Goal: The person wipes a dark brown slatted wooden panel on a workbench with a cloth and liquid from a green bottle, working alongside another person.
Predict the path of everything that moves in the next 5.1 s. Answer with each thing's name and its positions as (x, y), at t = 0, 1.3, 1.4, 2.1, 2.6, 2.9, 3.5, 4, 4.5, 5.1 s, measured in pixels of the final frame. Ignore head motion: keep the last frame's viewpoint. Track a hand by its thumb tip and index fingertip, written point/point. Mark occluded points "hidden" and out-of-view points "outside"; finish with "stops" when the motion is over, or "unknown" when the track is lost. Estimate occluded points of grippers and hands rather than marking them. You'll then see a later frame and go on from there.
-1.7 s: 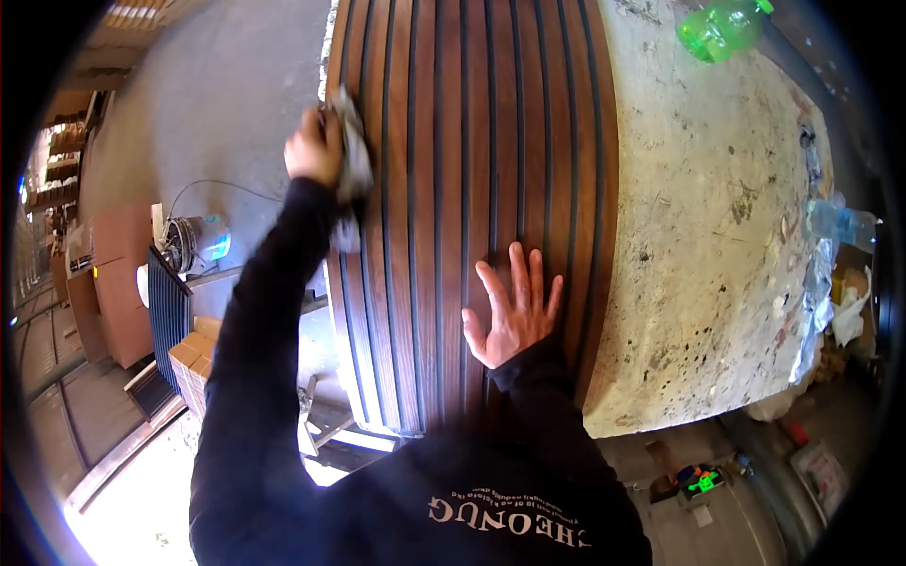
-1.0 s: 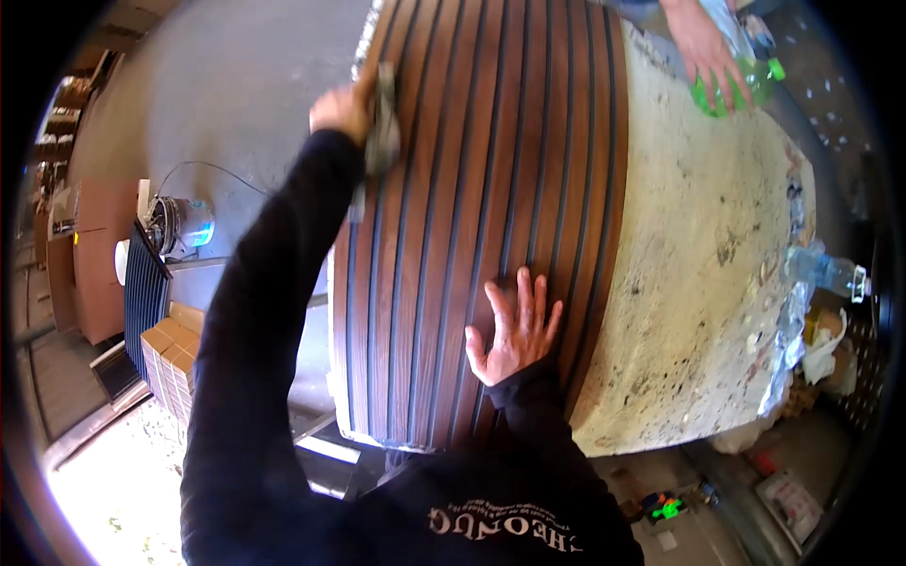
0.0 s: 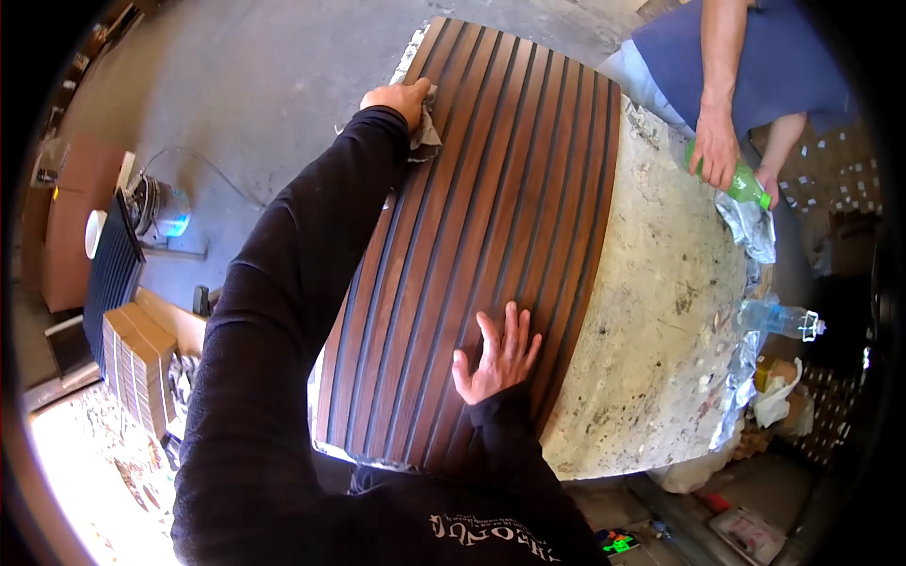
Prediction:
stained grey-white cloth: (422, 130) (357, 418) (365, 391) (392, 234) (408, 172) (410, 183) (444, 125) (356, 444) (464, 449) (491, 426)
left hand: (417, 99)/(418, 92) (357, 406)/(357, 397) (358, 371)/(361, 362) (390, 198)/(389, 191) (409, 131)/(410, 127) (413, 150)/(419, 141) (445, 92)/(448, 84) (353, 419)/(354, 413) (474, 435)/(476, 432) (499, 406)/(503, 400)
right hand: (463, 350)/(485, 315) (522, 312)/(552, 284) (520, 313)/(550, 283) (507, 316)/(533, 285) (507, 318)/(532, 288) (512, 327)/(536, 297) (505, 322)/(530, 292) (520, 339)/(547, 307) (545, 428)/(569, 396) (550, 397)/(562, 354)

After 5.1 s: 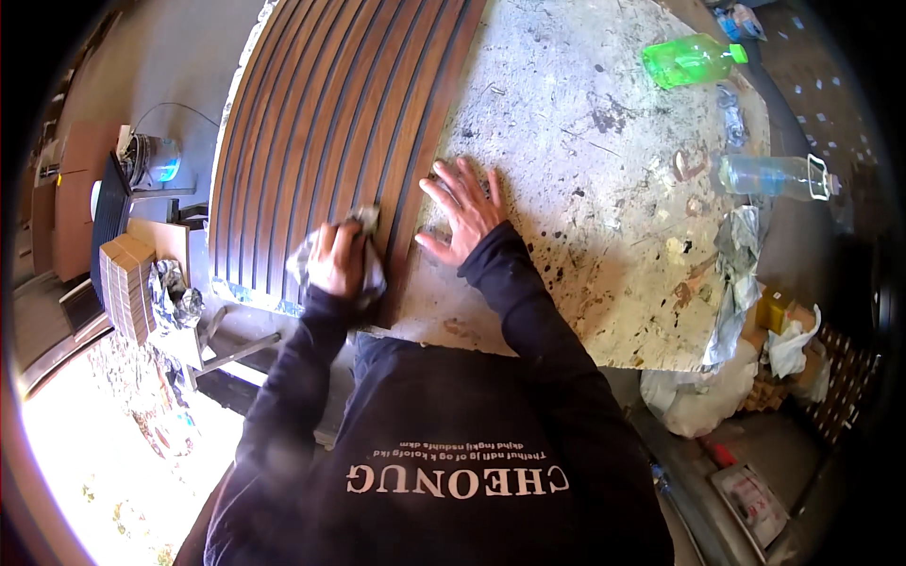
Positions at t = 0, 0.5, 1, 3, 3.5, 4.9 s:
stained grey-white cloth: (347, 260) (373, 256) (376, 273) (320, 289) (306, 277) (386, 234)
left hand: (355, 237)/(357, 229) (393, 234)/(393, 224) (243, 217)/(235, 206) (235, 220)/(215, 210) (234, 227)/(216, 218) (262, 345)/(250, 335)
right hand: (424, 231)/(428, 176) (424, 234)/(429, 176) (352, 248)/(382, 182) (301, 212)/(296, 158) (295, 280)/(277, 226) (359, 200)/(361, 150)

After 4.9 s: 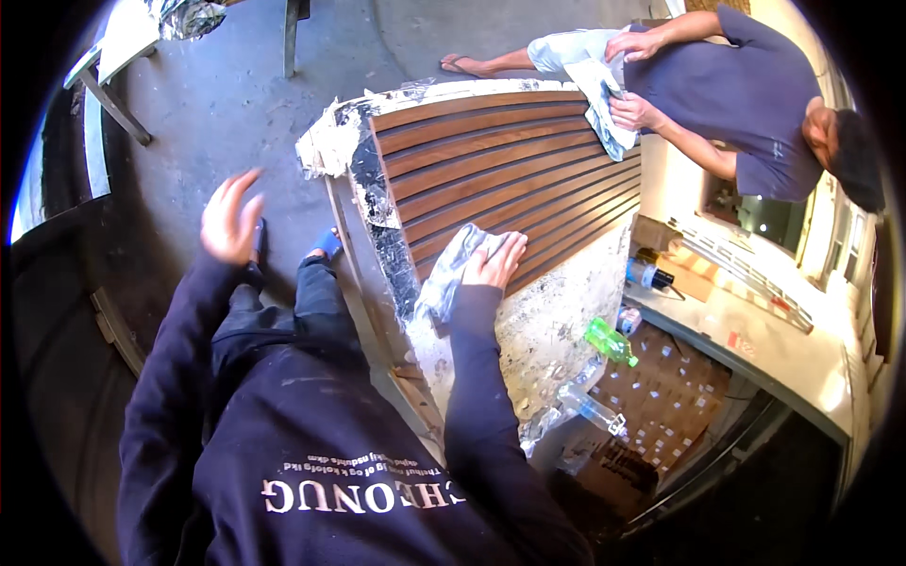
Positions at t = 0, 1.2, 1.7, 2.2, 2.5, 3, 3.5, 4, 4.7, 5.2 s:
stained grey-white cloth: (460, 276) (439, 194) (384, 211) (390, 216) (453, 267) (440, 308) (507, 217) (522, 228) (444, 276) (495, 227)
left hand: (251, 199)/(252, 172) (144, 322)/(139, 314) (128, 296)/(123, 289) (127, 325)/(122, 318) (132, 302)/(131, 294) (394, 94)/(369, 69) (387, 93)/(371, 69) (393, 91)/(377, 66) (365, 97)/(358, 72) (372, 98)/(355, 76)
right hand: (480, 246)/(516, 233) (460, 162)/(513, 163) (373, 173)/(450, 154) (391, 186)/(454, 165) (472, 240)/(520, 247) (441, 286)/(491, 265) (523, 188)/(564, 183) (536, 199)/(574, 194) (436, 252)/(489, 233) (504, 202)/(548, 201)

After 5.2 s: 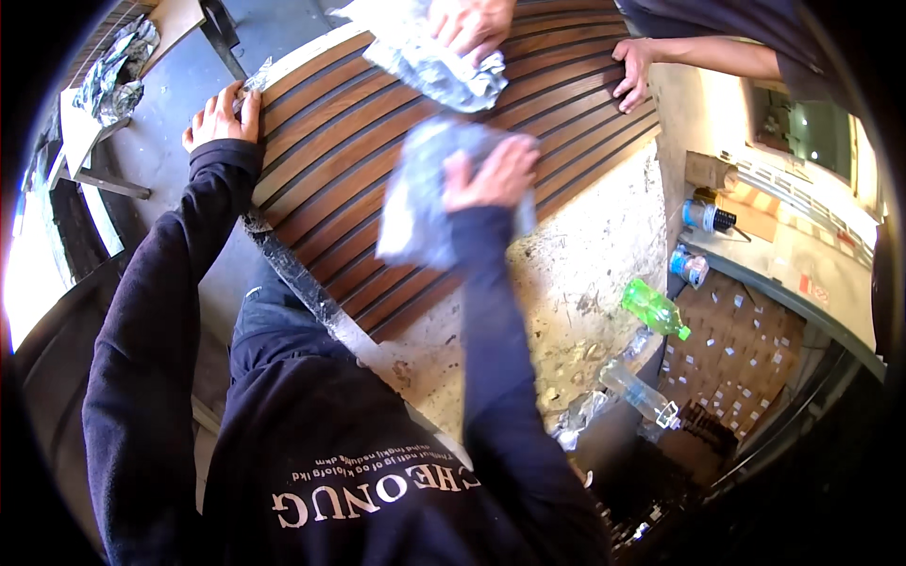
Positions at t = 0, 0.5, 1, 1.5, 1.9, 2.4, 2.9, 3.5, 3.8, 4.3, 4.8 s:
stained grey-white cloth: (450, 192) (423, 196) (402, 150) (421, 178) (543, 156) (559, 147) (540, 114) (394, 125) (474, 72) (439, 107) (363, 133)
left hand: (255, 100)/(239, 86) (259, 100)/(243, 88) (262, 102)/(247, 86) (243, 99)/(233, 85) (241, 91)/(232, 84) (241, 95)/(231, 87) (232, 109)/(226, 99) (248, 107)/(242, 92) (255, 108)/(244, 95) (263, 97)/(251, 87) (270, 149)/(257, 100)
right hand: (454, 158)/(517, 143) (424, 161)/(483, 131) (399, 106)/(466, 81) (424, 156)/(477, 130) (565, 140)/(605, 154) (578, 127)/(618, 142) (555, 88)/(601, 94) (378, 102)/(429, 49) (482, 37)/(538, 32) (431, 77)/(481, 46) (355, 103)/(409, 60)

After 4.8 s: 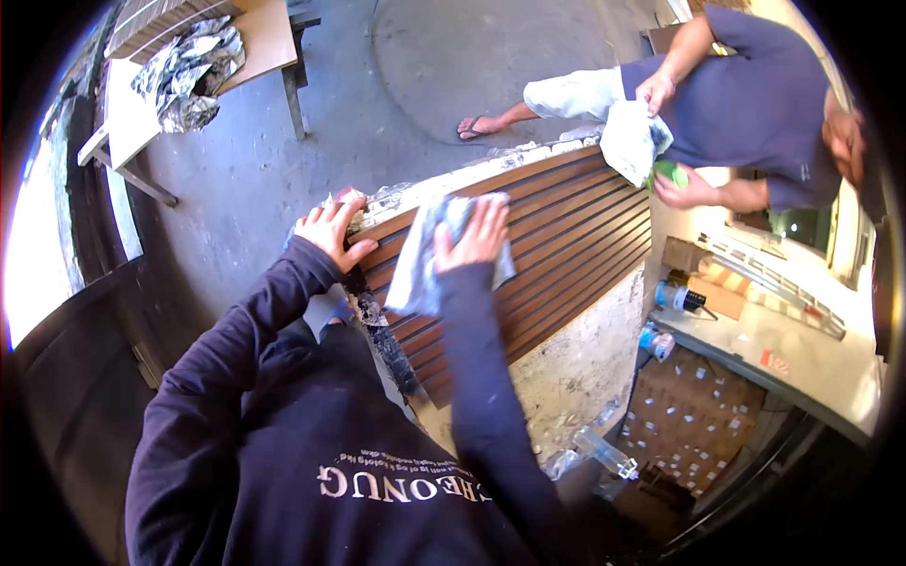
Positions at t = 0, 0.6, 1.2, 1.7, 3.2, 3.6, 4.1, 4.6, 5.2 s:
stained grey-white cloth: (446, 252) (434, 216) (511, 260) (426, 235) (427, 222) (435, 261) (456, 257) (408, 255) (471, 223)
right hand: (443, 225)/(489, 198) (442, 188)/(479, 163) (569, 236)/(548, 226) (460, 240)/(506, 245) (455, 240)/(483, 242) (416, 316)/(421, 295) (477, 306)/(522, 301) (370, 246)/(413, 216) (465, 208)/(502, 190)

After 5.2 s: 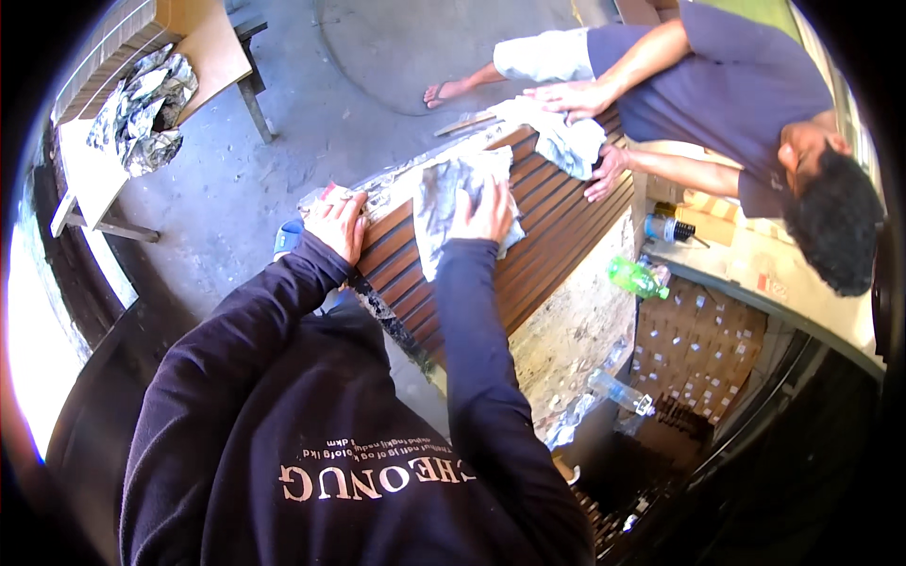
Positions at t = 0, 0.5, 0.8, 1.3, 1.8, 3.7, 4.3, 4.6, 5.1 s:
stained grey-white cloth: (464, 205) (466, 193) (445, 204) (461, 205) (466, 198) (500, 174) (470, 196) (484, 184) (451, 188)
left hand: (355, 220)/(359, 194) (361, 220)/(364, 194) (356, 222)/(358, 200) (364, 223)/(367, 200) (365, 225)/(361, 198) (375, 240)/(362, 190) stops
right hand: (456, 192)/(490, 170) (419, 213)/(464, 193) (405, 216)/(450, 200) (410, 221)/(470, 197) (414, 221)/(481, 197) (462, 186)/(515, 177) (425, 211)/(479, 192) (448, 200)/(490, 181) (416, 217)/(461, 189)

